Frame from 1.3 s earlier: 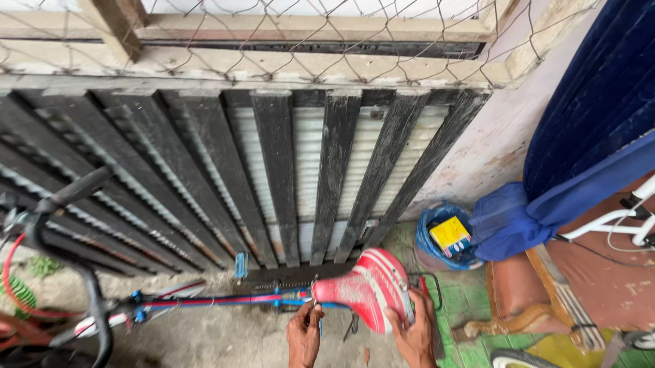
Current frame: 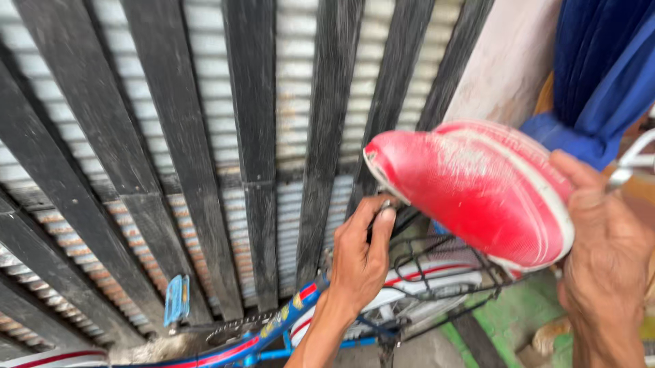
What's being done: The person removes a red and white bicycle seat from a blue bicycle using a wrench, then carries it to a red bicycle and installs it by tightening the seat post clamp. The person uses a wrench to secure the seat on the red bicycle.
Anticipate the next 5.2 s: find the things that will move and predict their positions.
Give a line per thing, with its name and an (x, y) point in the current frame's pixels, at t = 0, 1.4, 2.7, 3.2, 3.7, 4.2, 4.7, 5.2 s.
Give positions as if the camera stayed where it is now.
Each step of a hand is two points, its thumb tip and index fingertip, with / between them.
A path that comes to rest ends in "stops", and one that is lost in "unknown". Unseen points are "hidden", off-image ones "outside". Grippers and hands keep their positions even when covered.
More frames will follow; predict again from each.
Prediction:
red and white bicycle seat: (479, 191) (453, 187) stops
silver open-end wrench: (624, 172) (453, 248) hidden (351, 279) (378, 271) hidden hidden hidden
left hand: (388, 212)/(394, 202) (409, 225)/(415, 196) (344, 213)/(343, 197) (335, 210)/(327, 187) (359, 224)/(341, 187) (361, 223)/(345, 188) (335, 215)/(327, 199) (352, 222)/(337, 197)
right hand: (583, 183)/(561, 163) (452, 256)/(449, 240) unknown

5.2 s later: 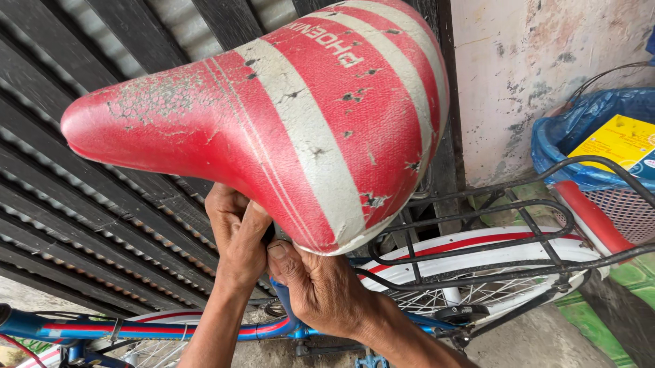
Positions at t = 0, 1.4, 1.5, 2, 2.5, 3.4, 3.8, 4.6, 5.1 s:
left hand: (265, 198)/(265, 170) (295, 178)/(295, 165) (294, 179)/(294, 166) (279, 187)/(289, 175) (268, 179)/(298, 162) (302, 159)/(315, 177) (307, 154)/(320, 166) (310, 172)/(325, 155) (315, 157)/(330, 162)
right hand: (276, 252)/(274, 260) (407, 231)/(395, 212) (398, 223)/(404, 232) (316, 237)/(307, 236) (292, 237)/(276, 267) (390, 205)/(381, 184) (372, 211)/(382, 238) (330, 198)/(329, 240) (373, 205)/(368, 182)

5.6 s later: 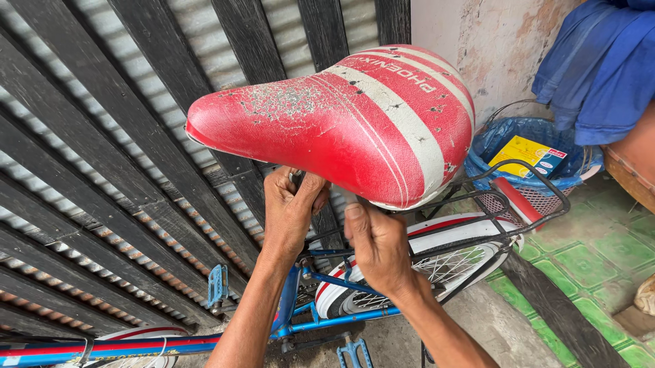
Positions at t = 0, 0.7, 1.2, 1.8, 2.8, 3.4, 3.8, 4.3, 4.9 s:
red and white bicycle seat: (350, 123) (350, 123) (350, 123) (350, 123) (353, 122) (360, 141) outside hidden hidden
silver open-end wrench: hidden (337, 193) (335, 193) (332, 193) (465, 191) (497, 137) (489, 0) outside hidden
left hand: (323, 166)/(328, 180) (305, 166)/(330, 175) (305, 166)/(328, 183) (307, 166)/(326, 180) (272, 150)/(285, 141) (249, 131)/(269, 154) (221, 66)/(260, 97) outside unknown
right hand: (352, 208)/(351, 237) (338, 198)/(325, 236) (374, 197)/(373, 199) (335, 204)/(313, 235) (458, 159)/(441, 176) (440, 186)/(425, 172) (398, 58)/(380, 55) outside unknown

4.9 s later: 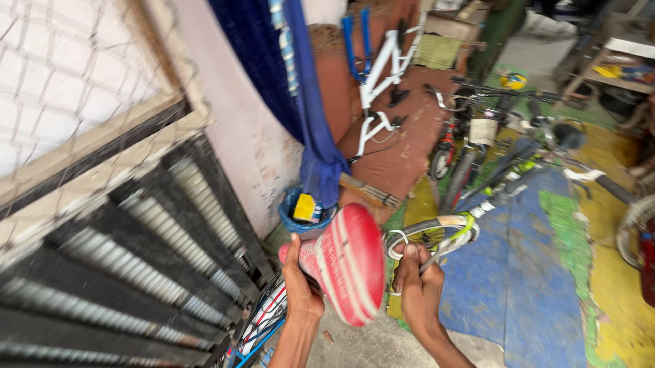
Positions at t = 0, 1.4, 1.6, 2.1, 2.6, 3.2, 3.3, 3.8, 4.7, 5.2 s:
red and white bicycle seat: (340, 264) (484, 229) (488, 225) (524, 240) (603, 265) outside outside outside outside outside
silver open-end wrench: (430, 261) hidden hidden hidden hidden hidden hidden outside outside outside
left hand: (293, 234)/(311, 238) (475, 187)/(520, 205) (483, 185)/(528, 207) (533, 202)/(574, 233) (621, 231)/outside outside outside outside outside outside
right hand: (410, 250)/(396, 254) (464, 298)/(474, 301) (465, 291)/(469, 291) (488, 306)/(491, 307) (563, 331)/(566, 339) outside outside outside outside outside

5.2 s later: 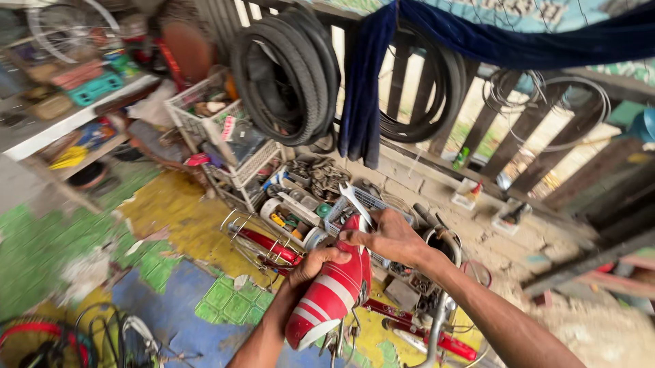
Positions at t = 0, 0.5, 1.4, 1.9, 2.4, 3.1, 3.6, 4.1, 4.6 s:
red and white bicycle seat: (333, 288) (283, 232) (300, 244) (309, 244) (307, 246) stops
silver open-end wrench: (358, 206) (340, 199) (348, 238) (352, 246) (348, 248) (346, 262) (349, 254) (337, 252) (343, 261)
left hand: (344, 254)/(361, 252) (280, 215)/(283, 220) (284, 224)/(285, 223) (294, 223)/(296, 219) (290, 225)/(290, 221) (295, 226)/(296, 220) (292, 225)/(292, 223) (308, 246)/(307, 225) (312, 259)/(317, 233)
right hand: (346, 239)/(355, 235) (310, 213)/(320, 217) (328, 241)/(329, 244) (335, 248)/(337, 252) (330, 251)/(335, 249) (328, 264)/(339, 254) (328, 259)/(336, 251) (320, 259)/(332, 248) (330, 264)/(338, 253)

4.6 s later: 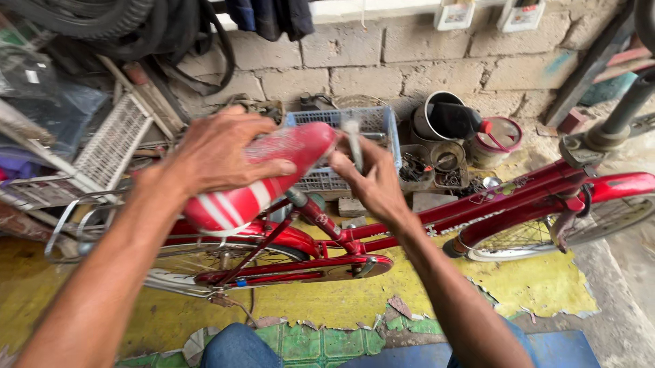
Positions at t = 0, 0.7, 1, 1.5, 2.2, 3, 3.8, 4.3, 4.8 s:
red and white bicycle seat: (261, 176) (247, 175) (263, 183) (269, 180) (260, 171) stops
silver open-end wrench: (354, 146) (333, 211) (330, 208) (319, 182) (297, 131) (317, 136) (327, 127) (326, 125) (332, 130)
left hand: (288, 176)/(270, 133) (267, 171)/(258, 132) (283, 187)/(265, 139) (298, 187)/(284, 140) (238, 130)/(219, 131) (216, 127)/(232, 129) (220, 125)/(235, 123) (220, 120)/(238, 120) (221, 132)/(234, 127)
right hand: (332, 162)/(332, 146) (305, 213)/(299, 201) (305, 212)/(297, 202) (352, 172)/(339, 170) (288, 117)/(335, 145) (306, 122)/(327, 138) (315, 122)/(338, 148) (321, 128)/(335, 144) (321, 119)/(335, 150)

